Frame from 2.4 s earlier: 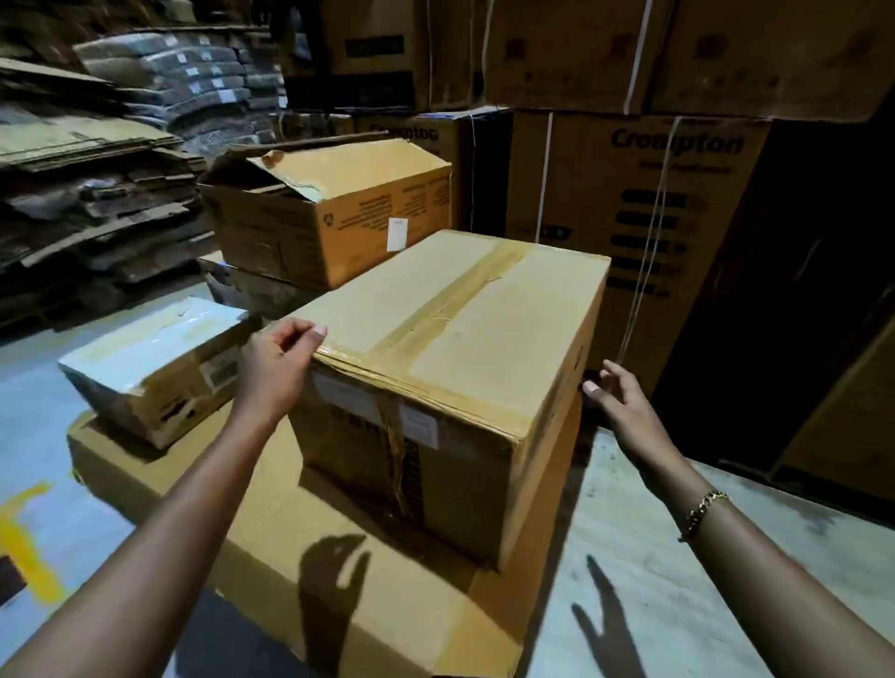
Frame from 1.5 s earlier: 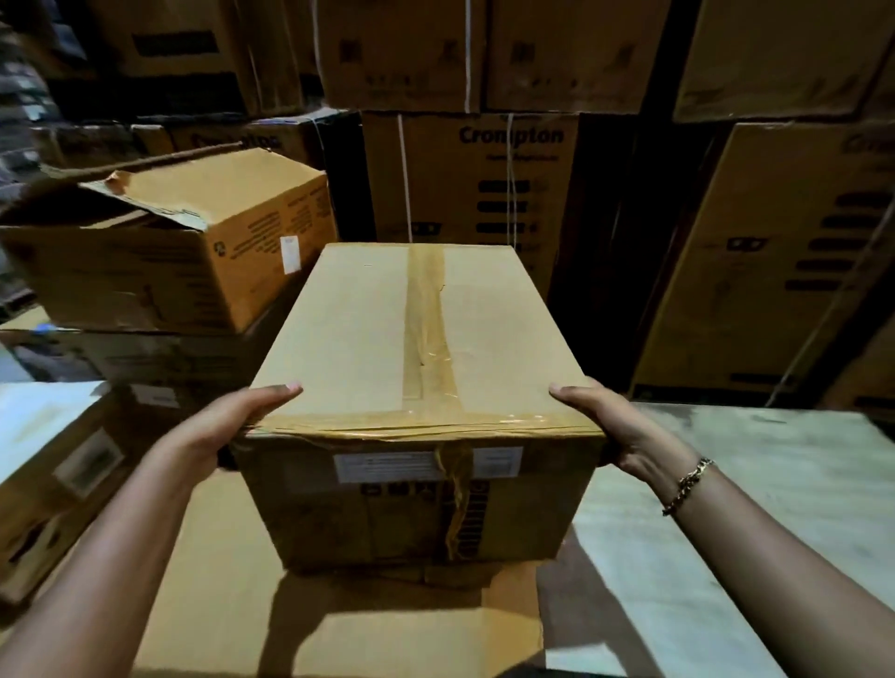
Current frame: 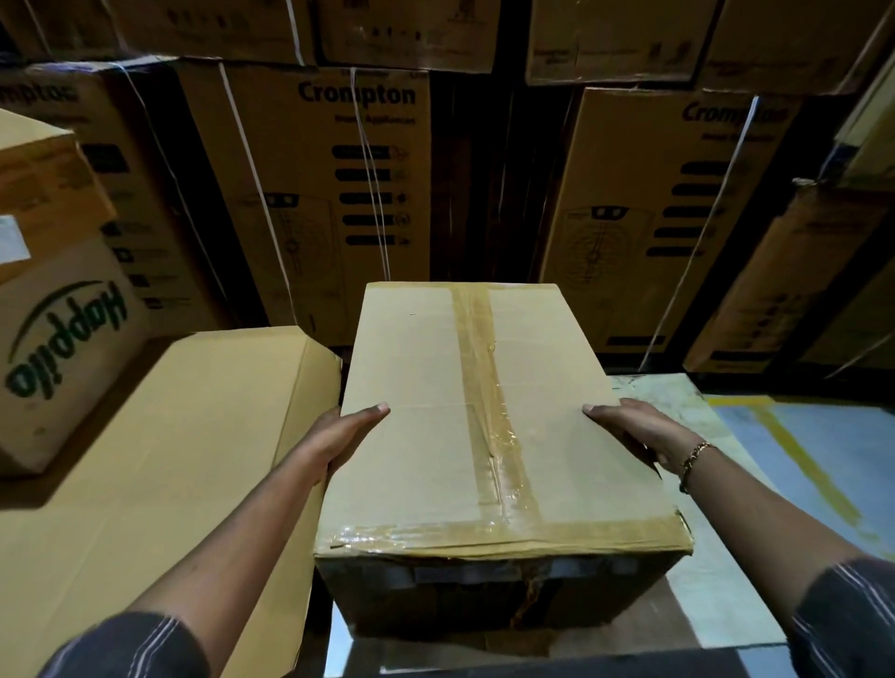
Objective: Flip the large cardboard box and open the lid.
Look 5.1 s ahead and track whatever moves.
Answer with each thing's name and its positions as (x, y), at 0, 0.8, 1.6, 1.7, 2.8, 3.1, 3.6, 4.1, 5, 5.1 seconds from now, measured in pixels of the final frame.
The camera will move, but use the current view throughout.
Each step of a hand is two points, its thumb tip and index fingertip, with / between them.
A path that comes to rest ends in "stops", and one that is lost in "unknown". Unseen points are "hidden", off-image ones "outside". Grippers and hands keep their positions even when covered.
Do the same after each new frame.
large Portronics cardboard box: (489, 454) (496, 378) (535, 428) (533, 431) (540, 331) (524, 409) (524, 490) (522, 487) (819, 473) (831, 475)
left hand: (390, 410)/(379, 410) (392, 355)/(378, 337) (422, 519)/(360, 453) (414, 541)/(357, 479) (382, 315)/(366, 297) (369, 545)/(344, 445) (358, 542)/(384, 549) (410, 525)/(406, 504) (736, 513)/(690, 481) (747, 518)/(705, 487)
right hand: (587, 407)/(598, 420) (594, 335)/(598, 341) (670, 494)/(673, 459) (666, 513)/(676, 482) (715, 278)/(687, 278) (679, 488)/(675, 426) (731, 604)/(679, 553) (652, 494)/(647, 476) outside outside

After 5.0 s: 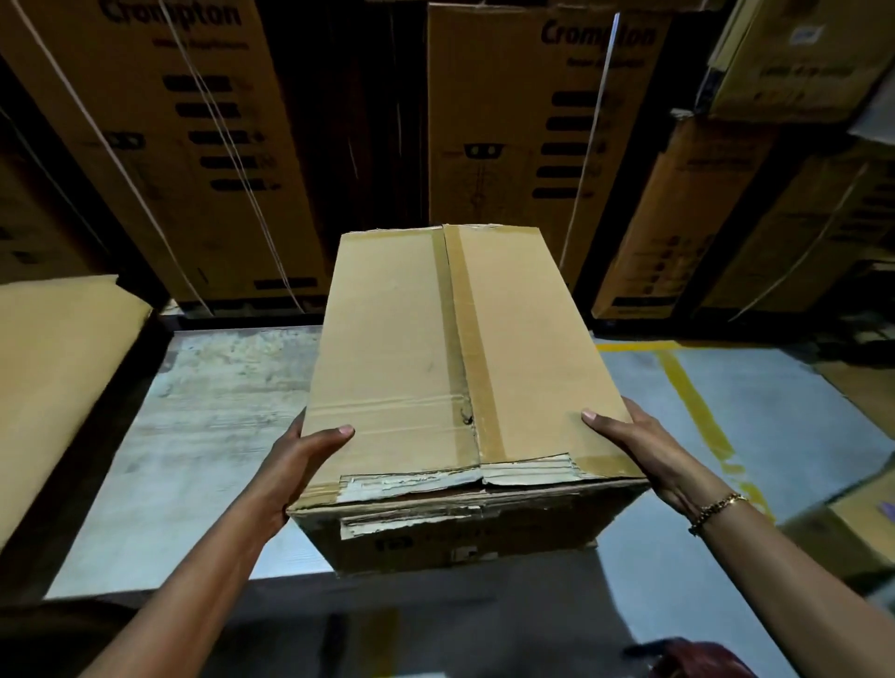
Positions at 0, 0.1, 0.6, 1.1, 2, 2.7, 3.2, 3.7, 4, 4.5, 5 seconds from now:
large Portronics cardboard box: (459, 398) (469, 400) (480, 407) (512, 405) (506, 415) (484, 418) (488, 449) (473, 487) (474, 456) (481, 438) (475, 381)
left hand: (353, 437)/(343, 410) (362, 441)/(352, 414) (392, 419)/(356, 386) (440, 440)/(392, 390) (411, 393)/(388, 360) (272, 469)/(261, 508) (302, 368)/(299, 360) outside/(302, 599) (337, 638)/(315, 610) (365, 655)/(348, 512) (375, 345)/(336, 302)
right hand: (581, 415)/(586, 399) (592, 421)/(597, 405) (471, 427)/(484, 357) (762, 335)/(765, 268) (576, 399)/(589, 361) (546, 376)/(551, 355) (665, 350)/(665, 344) (696, 614)/(709, 535) (639, 607)/(664, 555) (615, 505)/(589, 462) (562, 316)/(572, 280)

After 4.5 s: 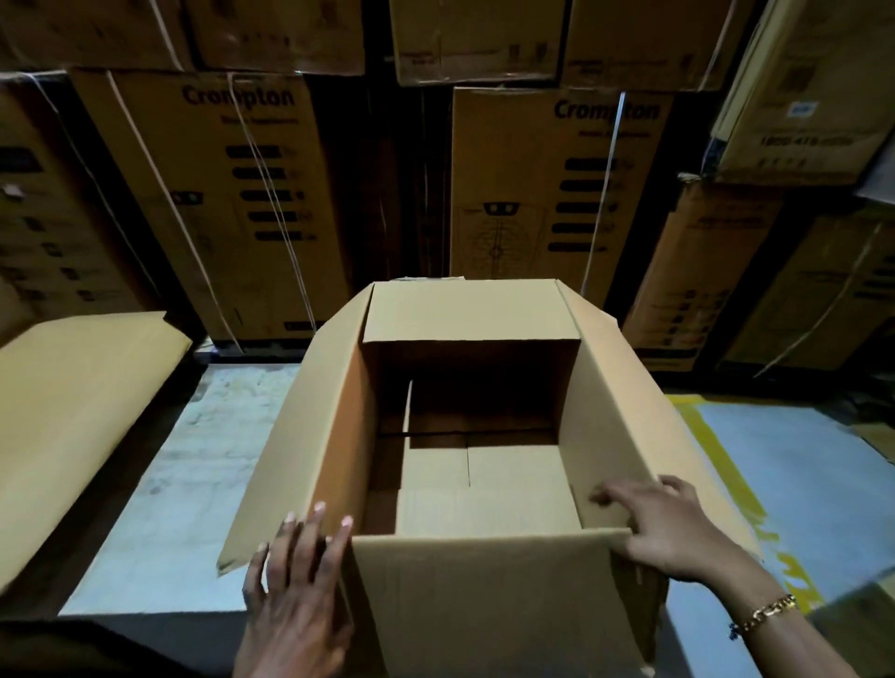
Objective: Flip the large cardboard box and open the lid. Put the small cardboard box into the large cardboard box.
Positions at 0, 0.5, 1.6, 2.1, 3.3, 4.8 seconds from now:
large Portronics cardboard box: (482, 468) (481, 419) (465, 380) (465, 370) (474, 448) hidden
left hand: outside/(352, 534) (389, 378)/(356, 338) (391, 304)/(384, 282) (393, 319)/(363, 288) (336, 460)/(316, 458) outside
right hand: (611, 541)/(589, 499) (568, 358)/(577, 325) (534, 291)/(542, 286) (568, 345)/(581, 310) (626, 477)/(641, 452) outside

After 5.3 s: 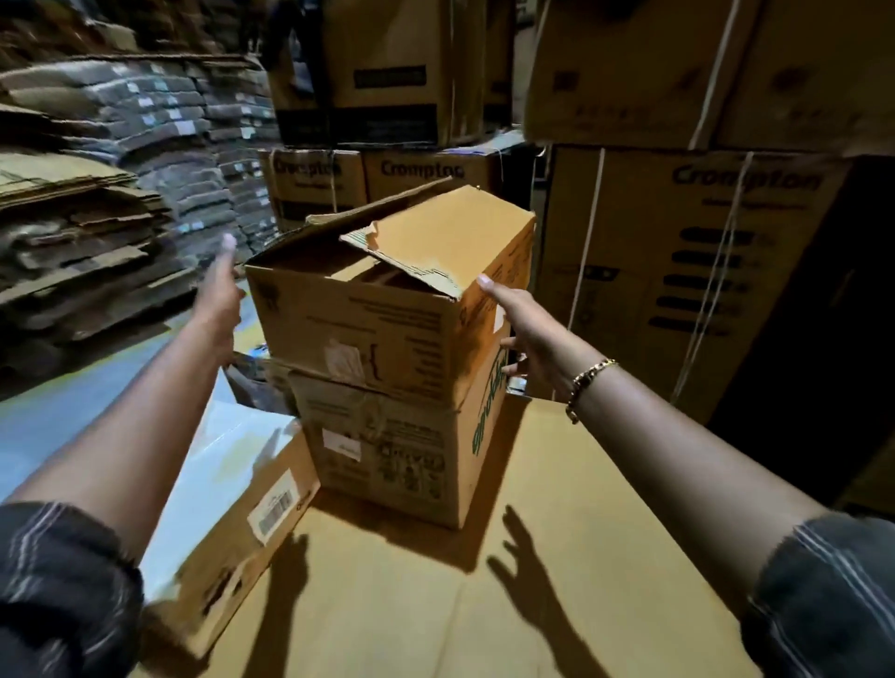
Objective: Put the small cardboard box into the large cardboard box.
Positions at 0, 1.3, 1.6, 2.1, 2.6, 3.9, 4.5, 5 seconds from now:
small orange-brown cardboard box: (399, 291) (530, 277) outside hidden hidden outside outside outside
left hand: (229, 230)/(237, 259) (418, 332)/(392, 334) (785, 536)/(680, 436) unknown
right hand: (480, 274)/(495, 295) (648, 356)/(659, 324) outside unknown

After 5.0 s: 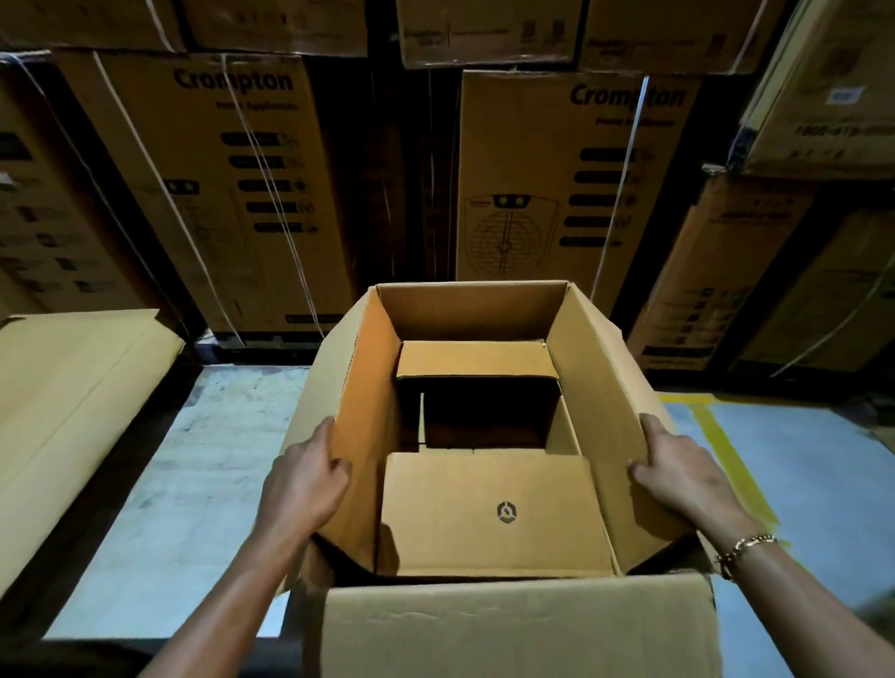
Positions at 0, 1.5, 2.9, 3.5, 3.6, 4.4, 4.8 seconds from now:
small orange-brown cardboard box: (487, 447) (491, 453) (471, 436) (476, 415) (475, 412) (484, 409) (484, 429)
left hand: (342, 450)/(327, 406) (383, 509)/(365, 459) (395, 348)/(382, 321) (387, 335)/(388, 307) (388, 334)/(388, 307) (390, 330)/(390, 308) (406, 352)/(384, 325)
right hand: (638, 465)/(642, 427) (602, 511)/(595, 475) (520, 374)/(519, 354) (524, 295)/(544, 281) (524, 290)/(546, 278) (541, 335)/(562, 306) (566, 396)/(593, 347)

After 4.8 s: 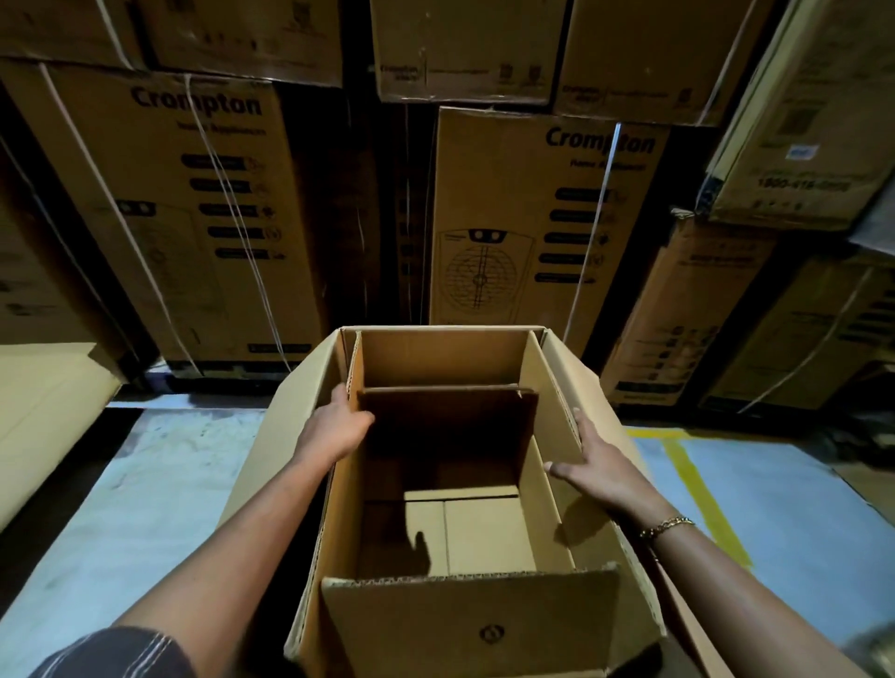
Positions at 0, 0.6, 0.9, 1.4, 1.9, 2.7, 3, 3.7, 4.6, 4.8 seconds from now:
small orange-brown cardboard box: (454, 503) (457, 519) (455, 507) (453, 464) (455, 464) (451, 485) (447, 492) (463, 516) (467, 512) (466, 505)
left hand: (368, 414)/(346, 380) (362, 450)/(331, 409) (370, 400)/(347, 373) (357, 386)/(355, 354) (361, 383)/(360, 357) (362, 384)/(358, 361) (365, 392)/(352, 362) (364, 478)/(337, 424) (348, 565)/(335, 524) (351, 564)/(335, 521)
right hand: (545, 466)/(573, 408) (518, 461)/(520, 422) (502, 423)/(507, 397) (495, 331)/(517, 326) (507, 341)/(530, 319) (503, 547)/(555, 573) (515, 577)/(570, 615) (531, 646)/(570, 652) (600, 571)/(598, 516) (611, 567)/(606, 524)

